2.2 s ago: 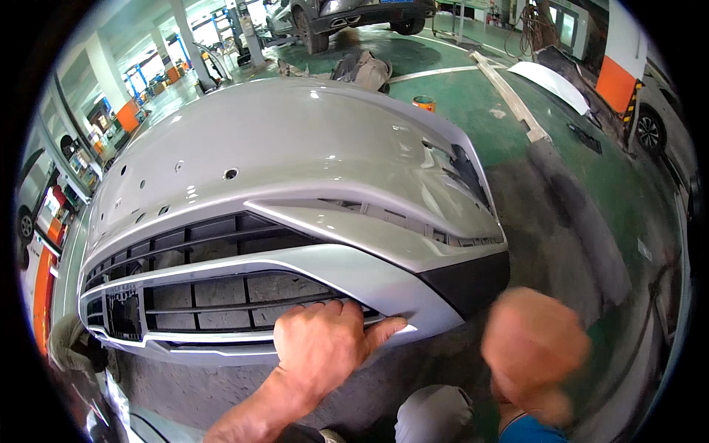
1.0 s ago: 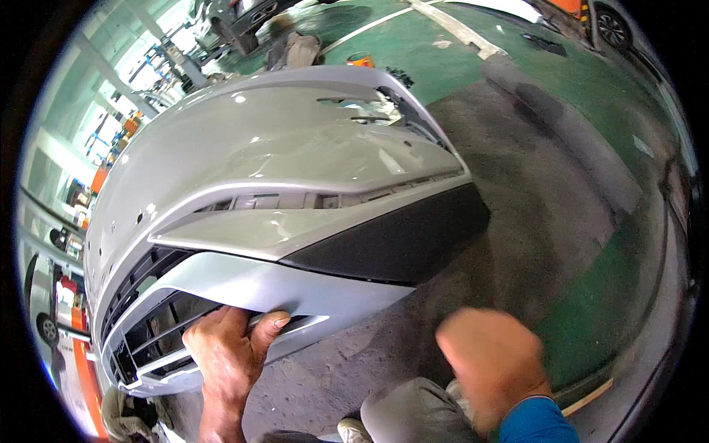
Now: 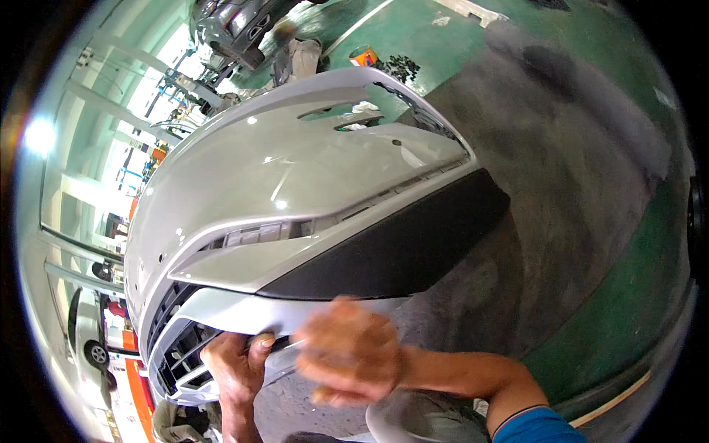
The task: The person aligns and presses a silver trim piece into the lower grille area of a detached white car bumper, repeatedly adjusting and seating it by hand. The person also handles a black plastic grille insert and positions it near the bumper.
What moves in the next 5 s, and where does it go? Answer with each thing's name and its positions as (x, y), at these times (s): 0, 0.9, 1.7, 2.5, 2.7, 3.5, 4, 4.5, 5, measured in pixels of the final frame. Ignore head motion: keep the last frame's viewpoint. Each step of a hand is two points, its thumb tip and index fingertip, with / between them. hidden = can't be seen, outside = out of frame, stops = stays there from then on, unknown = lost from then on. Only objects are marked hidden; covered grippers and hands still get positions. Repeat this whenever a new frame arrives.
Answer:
silver grille trim frame: (188, 313) (193, 305) (183, 317) (177, 330) stops
left hand: (271, 337)/(252, 332) (286, 324)/(257, 340) (242, 361)/(232, 346) (209, 381)/(198, 372) (238, 395)/(225, 389) (267, 367)/(249, 357) (252, 377)/(238, 374) (231, 378)/(221, 380) (214, 388)/(199, 376)
right hand: (318, 389)/(305, 351) (290, 371)/(288, 296) (440, 274)/(439, 257) (305, 350)/(289, 337) (284, 388)/(261, 364) (280, 365)/(273, 342) (283, 362)/(281, 336) (269, 366)/(267, 341) (249, 376)/(224, 353)

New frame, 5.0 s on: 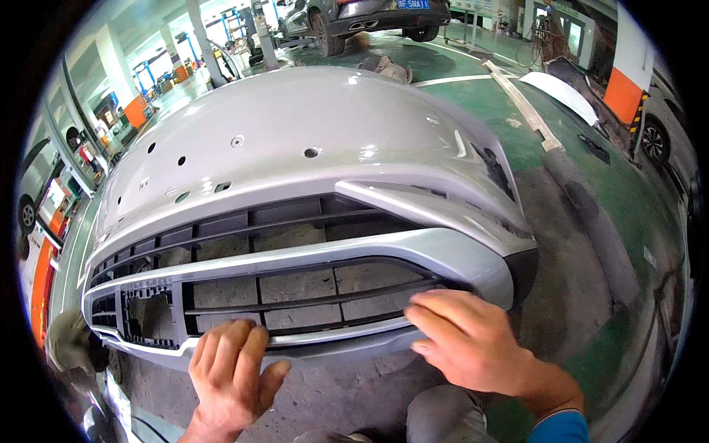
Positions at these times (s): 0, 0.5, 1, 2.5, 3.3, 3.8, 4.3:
silver grille trim frame: (244, 264) (244, 264) (220, 268) (235, 261) (246, 263) (231, 265) (227, 260)
left hand: (291, 365)/(262, 340) (306, 348)/(267, 339) (297, 402)/(290, 389) (383, 283)/(405, 258) (390, 278)/(418, 258) (386, 290)/(404, 262) (422, 289)/(419, 271)
right hand: (419, 350)/(422, 313) (383, 336)/(421, 324) (436, 328)/(438, 305) (450, 170)/(416, 191) (452, 194)/(443, 231) (409, 163)/(399, 211) (466, 201)/(461, 220)

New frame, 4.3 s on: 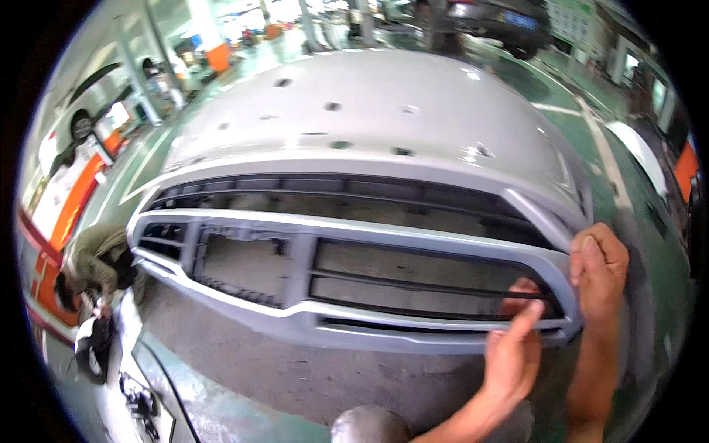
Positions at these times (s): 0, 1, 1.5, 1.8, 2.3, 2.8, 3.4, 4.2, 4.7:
silver grille trim frame: (354, 231) (369, 278) (337, 307) (308, 334) (293, 328) (302, 326) (302, 326) (273, 360) (273, 366)
left hand: (528, 301)/(524, 285) (494, 346)/(493, 349) (485, 256)/(493, 263) (463, 253)/(482, 276) (477, 253)/(503, 294) (345, 438)/(364, 439) (170, 339)/(191, 354) (189, 307)/(195, 293) (193, 312)/(198, 304)
right hand: (582, 238)/(572, 252) (561, 326)/(552, 345) (583, 286)/(582, 311) (596, 254)/(602, 268) (568, 254)/(560, 289) (449, 358)/(450, 353) (213, 315)/(233, 293) (203, 322)/(230, 315) (204, 323)/(230, 322)

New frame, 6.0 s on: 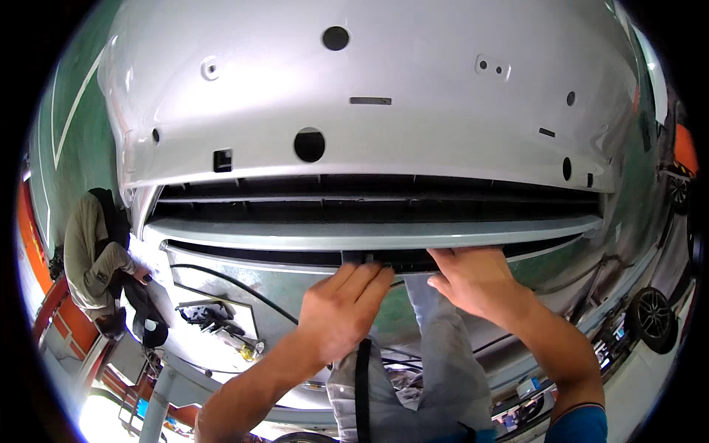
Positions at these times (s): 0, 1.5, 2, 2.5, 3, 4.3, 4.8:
silver grille trim frame: (377, 236) (385, 302) (377, 330) (379, 330) (387, 278) (389, 215) (390, 218)
left hand: (373, 295)/(385, 273) (410, 306)/(409, 300) (389, 313)/(390, 296) (377, 310)/(380, 295) (401, 281)/(408, 265) (430, 277)/(410, 253) (429, 272)/(411, 251)
right hand: (434, 280)/(432, 244) (472, 290)/(477, 281) (471, 295)/(470, 276) (480, 292)/(478, 276) (494, 283)/(499, 270) (454, 264)/(458, 254) (456, 272)/(461, 261)

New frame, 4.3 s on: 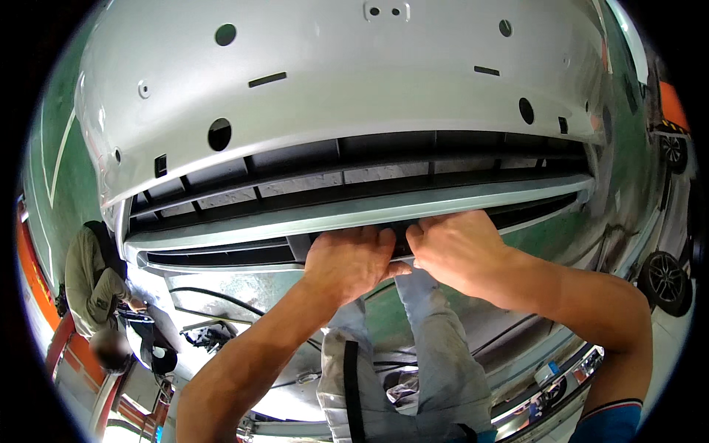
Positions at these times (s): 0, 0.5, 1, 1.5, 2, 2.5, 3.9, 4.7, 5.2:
silver grille trim frame: (366, 212) (368, 213) (386, 211) (382, 197) (378, 161) (383, 154) (351, 184) (367, 184) (399, 193)
left hand: (404, 268)/(377, 244) (402, 263)/(379, 242) (432, 263)/(421, 234) (418, 264)/(386, 244) (425, 244)/(390, 234) (422, 242)/(387, 227) (289, 238)/(282, 239) (301, 239)/(293, 242) (356, 264)/(330, 273)
right hand: (427, 250)/(431, 238) (429, 258)/(431, 245) (521, 235)/(520, 227) (517, 232)/(510, 214) (441, 280)/(443, 271) (520, 400)/(509, 360) (356, 261)/(363, 231) (366, 248)/(347, 219) (361, 250)/(350, 234)

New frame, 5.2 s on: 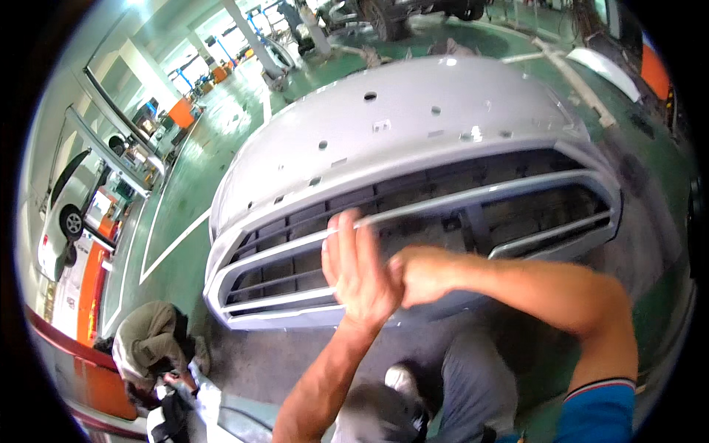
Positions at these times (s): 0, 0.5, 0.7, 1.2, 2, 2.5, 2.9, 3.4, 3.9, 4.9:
silver grille trim frame: (408, 210) (387, 208) (402, 185) (367, 223) (351, 232) (321, 233) (334, 218) (350, 231) (355, 277) (315, 281)
left hand: (380, 256)/(348, 220) (282, 236)/(196, 188) (388, 215)/(355, 176) (330, 326)/(319, 309) (374, 312)/(359, 302) (307, 317)/(281, 306) (233, 325)/(239, 321) (227, 329)/(240, 326) (211, 315)/(212, 315) (239, 282)/(221, 274)
right hand: (407, 310)/(398, 301) (398, 297)/(387, 282) (407, 283)/(395, 271) (405, 297)/(400, 281) (404, 305)/(409, 278) (413, 300)/(420, 268) (414, 298)/(425, 264) (407, 304)/(421, 274) (433, 316)/(447, 288) (459, 318)/(461, 294)

